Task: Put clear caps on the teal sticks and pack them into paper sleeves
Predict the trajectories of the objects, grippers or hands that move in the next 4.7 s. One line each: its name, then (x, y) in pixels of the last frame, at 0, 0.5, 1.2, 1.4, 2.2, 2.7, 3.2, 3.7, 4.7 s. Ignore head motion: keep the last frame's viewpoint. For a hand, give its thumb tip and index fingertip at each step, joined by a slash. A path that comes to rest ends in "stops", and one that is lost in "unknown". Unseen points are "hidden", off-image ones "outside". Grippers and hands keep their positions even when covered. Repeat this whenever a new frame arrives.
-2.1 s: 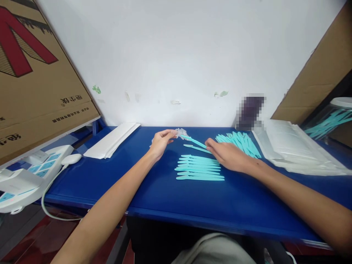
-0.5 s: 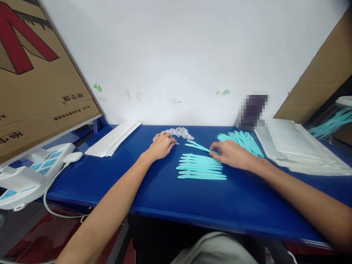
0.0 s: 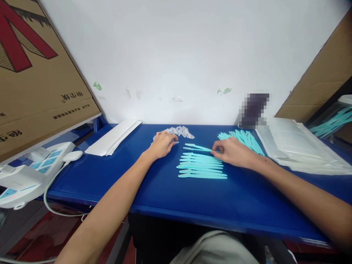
teal stick: (201, 150) (202, 152) (205, 148) (204, 147) (202, 141) (202, 143) (203, 147) (203, 147) hidden
teal stick: (202, 157) (202, 157) (202, 157) (202, 157) (202, 157) (202, 157) (202, 157) (202, 159) (203, 145)
clear cap: (177, 142) (179, 135) (184, 140) (186, 141) (184, 135) (187, 140) (189, 143) (189, 143) hidden
clear cap: hidden hidden hidden hidden hidden hidden hidden (175, 140) (182, 133)
left hand: (175, 142)/(177, 141) (178, 139)/(181, 135) (185, 140)/(182, 141) (185, 141)/(182, 142) (183, 138)/(180, 135) (185, 142)/(184, 139) (173, 132)/(170, 143) (173, 141)/(174, 140) (183, 133)/(183, 133)
right hand: (213, 152)/(215, 155) (207, 152)/(215, 156) (212, 159)/(215, 160) (212, 159)/(215, 160) (214, 146)/(216, 149) (214, 145)/(215, 149) (211, 154)/(214, 156) (208, 160)/(212, 163) (209, 149)/(211, 151)

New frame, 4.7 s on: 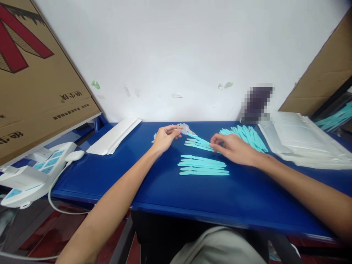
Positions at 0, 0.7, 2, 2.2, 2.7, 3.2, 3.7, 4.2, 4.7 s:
teal stick: (203, 158) (203, 158) (203, 158) (203, 158) (205, 151) (205, 143) (203, 143) (204, 140) (205, 140)
clear cap: (183, 130) (188, 131) (190, 140) (190, 140) hidden hidden hidden hidden hidden
clear cap: hidden hidden hidden hidden (169, 139) (180, 138) (183, 136) (184, 134) (184, 133)
left hand: (183, 130)/(183, 130) (186, 133)/(184, 132) (167, 138)/(167, 136) (170, 140)/(171, 140) (171, 140)/(166, 141) (177, 139)/(177, 140) (181, 137)/(181, 137) stops
right hand: (210, 146)/(212, 148) (212, 143)/(214, 145) (209, 157)/(211, 156) (211, 160)/(214, 162) (215, 158)/(219, 159) (214, 151)/(216, 154) (211, 146)/(214, 150) (211, 143)/(215, 147) (211, 141)/(216, 146)

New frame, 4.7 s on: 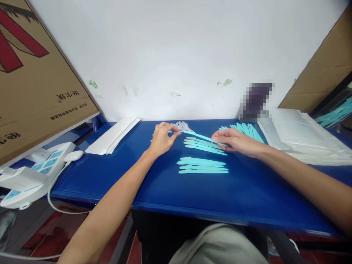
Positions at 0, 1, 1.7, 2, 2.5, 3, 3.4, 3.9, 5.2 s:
teal stick: (203, 161) (203, 161) (203, 161) (203, 161) (203, 161) (202, 160) (204, 150) (203, 143) (203, 142)
clear cap: (183, 131) (186, 132) (189, 138) (189, 138) hidden hidden hidden hidden hidden
clear cap: hidden hidden hidden hidden (178, 139) (178, 140) (182, 137) (186, 136) (187, 137)
left hand: (180, 133)/(179, 134) (183, 133)/(181, 133) (166, 134)/(166, 130) (171, 137)/(172, 136) (174, 140)/(181, 139) (177, 141)/(177, 141) (181, 138)/(182, 138) (183, 135)/(186, 136) (184, 136)/(185, 138)
right hand: (210, 139)/(215, 144) (211, 138)/(217, 144) (212, 147)/(215, 150) (213, 148)/(220, 152) (207, 159)/(214, 162) (211, 162)/(212, 164) (213, 155)/(217, 157) (212, 146)/(213, 150) (213, 146)/(214, 149)

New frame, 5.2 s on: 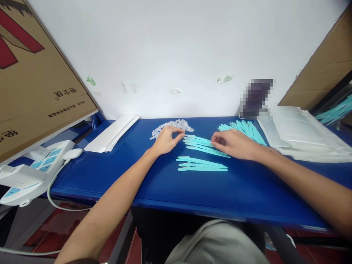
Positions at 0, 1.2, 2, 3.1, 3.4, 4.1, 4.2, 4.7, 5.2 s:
teal stick: (203, 140) (205, 134) (208, 123) (202, 140) (204, 142) hidden hidden hidden hidden
teal stick: (200, 161) (200, 161) (200, 161) (200, 161) (200, 161) (201, 161) (202, 153) (205, 142) (205, 140)
clear cap: (186, 135) (178, 139) (179, 126) (187, 135) (188, 136) hidden hidden hidden hidden
left hand: (184, 134)/(184, 136) (175, 138)/(178, 138) (177, 129)/(179, 126) (184, 135)/(186, 132) (162, 130)/(163, 130) (176, 138)/(177, 139) (175, 139)/(175, 140) (174, 138)/(176, 140) (178, 137)/(180, 136)
right hand: (212, 144)/(214, 147) (215, 135)/(214, 138) (217, 128)/(212, 128) (211, 142)/(211, 144) (209, 148)/(211, 152) (217, 163)/(220, 164) (217, 160)/(222, 161) (216, 148)/(222, 149) (216, 143)/(217, 147)

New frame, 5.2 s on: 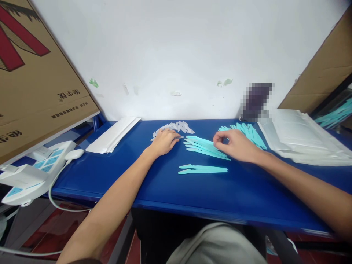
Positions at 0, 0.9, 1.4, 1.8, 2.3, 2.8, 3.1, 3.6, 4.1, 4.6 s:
teal stick: (206, 142) (204, 135) (204, 145) (201, 149) (201, 149) (201, 149) (201, 149) (201, 149) (201, 149) hidden
teal stick: (202, 167) (202, 167) (202, 167) (202, 167) (202, 165) (203, 142) (201, 137) (201, 137) (204, 143) (204, 144)
clear cap: hidden hidden hidden (162, 140) (166, 142) (174, 123) (180, 125) (185, 129) (189, 138) (189, 138)
left hand: (178, 139)/(180, 138) (183, 136)/(185, 137) (173, 133)/(174, 133) (160, 140)/(162, 138) (167, 143)/(167, 144) (172, 122)/(176, 122) (181, 123)/(177, 123) (185, 128)/(181, 128) (171, 128)/(169, 133) (166, 132)/(163, 139)
right hand: (216, 145)/(217, 149) (213, 136)/(211, 139) (214, 145)/(216, 149) (208, 164)/(210, 162) (210, 168)/(218, 169) (210, 149)/(214, 152) (209, 144)/(210, 146) (209, 141)/(211, 144) (211, 146)/(211, 147) (211, 148)/(213, 149)

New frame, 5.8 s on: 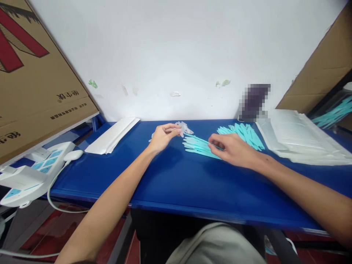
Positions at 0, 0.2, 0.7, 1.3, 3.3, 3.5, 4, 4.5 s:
white paper sleeve: (112, 135) (112, 135) (112, 135) (112, 135) hidden (125, 121) (109, 166) (130, 171)
bunch of capped teal sticks: hidden hidden hidden (203, 148) (215, 137) (212, 141) (197, 167) (200, 168)
left hand: (184, 130)/(181, 129) (182, 128)/(179, 132) (181, 125)/(177, 131) (191, 138)/(186, 143) unknown
right hand: (210, 146)/(212, 150) (211, 145)/(213, 149) (211, 145)/(213, 148) (206, 150)/(210, 155) (198, 143)/(210, 155) (199, 147)/(209, 152) (202, 162)/(208, 165) (198, 153)/(211, 158)

